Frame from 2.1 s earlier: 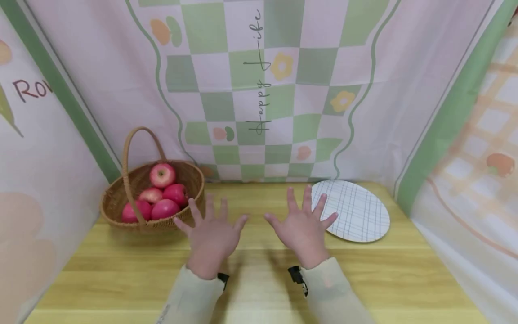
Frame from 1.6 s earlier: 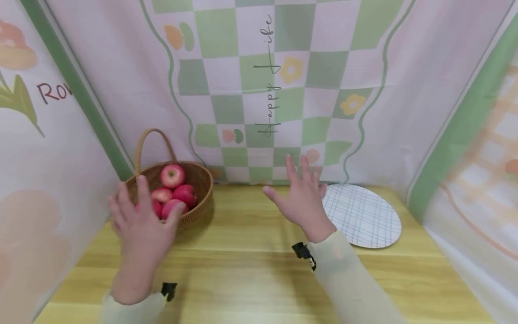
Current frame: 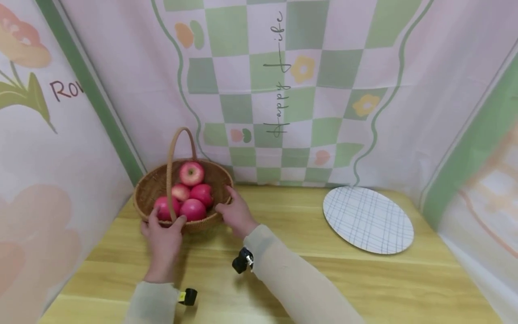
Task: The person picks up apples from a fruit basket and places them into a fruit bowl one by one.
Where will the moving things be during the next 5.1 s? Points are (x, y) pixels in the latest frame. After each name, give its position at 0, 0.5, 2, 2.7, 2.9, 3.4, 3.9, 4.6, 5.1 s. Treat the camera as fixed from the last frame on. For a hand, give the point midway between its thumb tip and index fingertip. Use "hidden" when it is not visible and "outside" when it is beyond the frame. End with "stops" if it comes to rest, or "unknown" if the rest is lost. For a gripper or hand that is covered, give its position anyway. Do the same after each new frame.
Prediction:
wicker basket with handle: (184, 193) (219, 195) (245, 212) (251, 213) (254, 214) stops
red apple: (191, 174) (226, 176) (256, 189) (256, 189) (256, 189) (267, 191) stops
red apple: (202, 194) (236, 198) (268, 219) stops
red apple: (166, 208) (200, 209) (232, 225) stops
red apple: (193, 210) (225, 212) (257, 234) stops
red apple: (180, 193) (214, 195) (242, 208) stops
left hand: (180, 210) (206, 211) (214, 213) (221, 211) (224, 210) (229, 210) stops
right hand: (233, 196) (266, 200) (281, 178) (278, 183) (280, 184) (277, 191) stops

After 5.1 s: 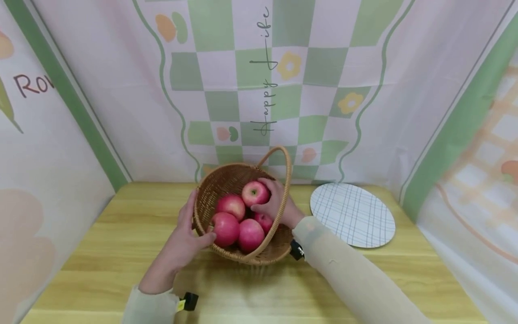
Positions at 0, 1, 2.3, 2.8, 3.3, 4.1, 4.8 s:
red apple: (256, 194) (285, 189) (350, 190) stops
right hand: (265, 192) (295, 186) (364, 187) (369, 187) (379, 172) (285, 190) (270, 219)

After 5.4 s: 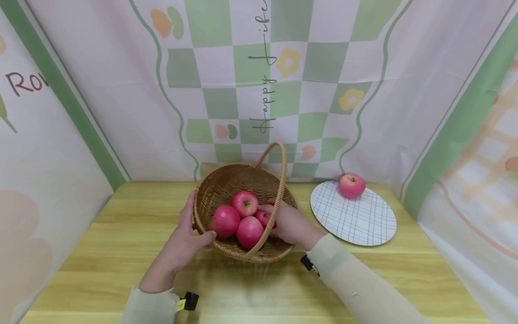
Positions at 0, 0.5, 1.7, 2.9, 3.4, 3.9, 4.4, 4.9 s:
red apple: (266, 218) (270, 212) (284, 199) (327, 205) (370, 206) (382, 210) (377, 204) (376, 205)
right hand: (271, 220) (277, 212) (291, 195) (336, 201) (377, 200) (392, 197) (399, 199) unknown

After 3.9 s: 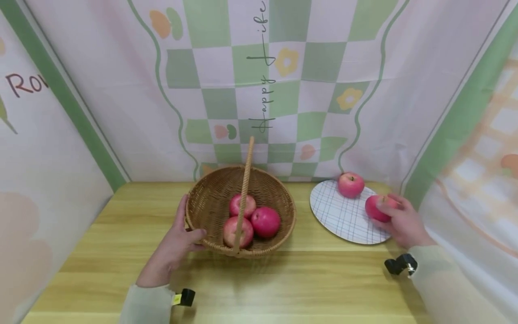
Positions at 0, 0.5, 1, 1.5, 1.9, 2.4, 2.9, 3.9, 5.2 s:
red apple: (238, 232) (238, 232) (238, 232) (238, 232) (238, 232) (238, 232) (238, 232) (242, 237) (251, 227)

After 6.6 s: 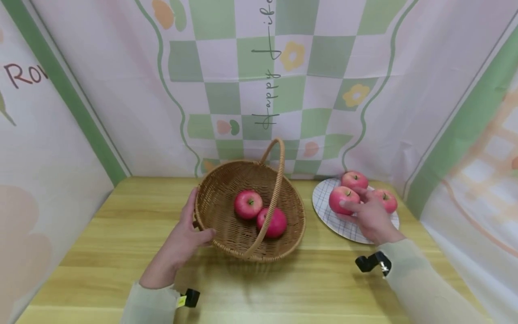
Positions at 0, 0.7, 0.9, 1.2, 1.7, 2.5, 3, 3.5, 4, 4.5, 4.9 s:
red apple: (344, 201) (335, 199) (335, 199) (332, 197) stops
red apple: (272, 222) (272, 222) (272, 222) (272, 222) (272, 222) (272, 222) (271, 226) (271, 231) (278, 220) (289, 215) (299, 213)
right hand: (357, 193) (349, 193) (349, 192) (346, 191) (353, 187) (279, 216) (276, 227) (276, 229) (286, 218) (296, 207) (310, 209)

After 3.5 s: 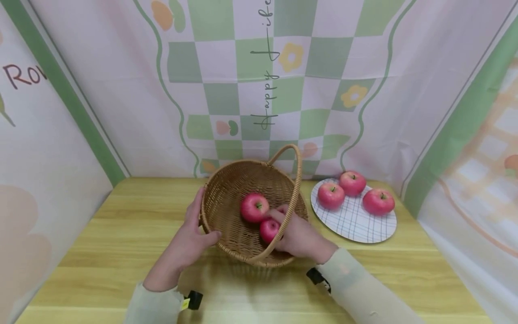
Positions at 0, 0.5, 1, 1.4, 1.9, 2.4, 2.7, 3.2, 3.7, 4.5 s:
red apple: (272, 231) (279, 220) (291, 214) (300, 212) (325, 204) (360, 218) (367, 222) (374, 223) stops
right hand: (276, 229) (286, 218) (297, 207) (310, 208) (334, 199) (367, 211) (374, 217) (381, 216) (390, 207) (293, 215)

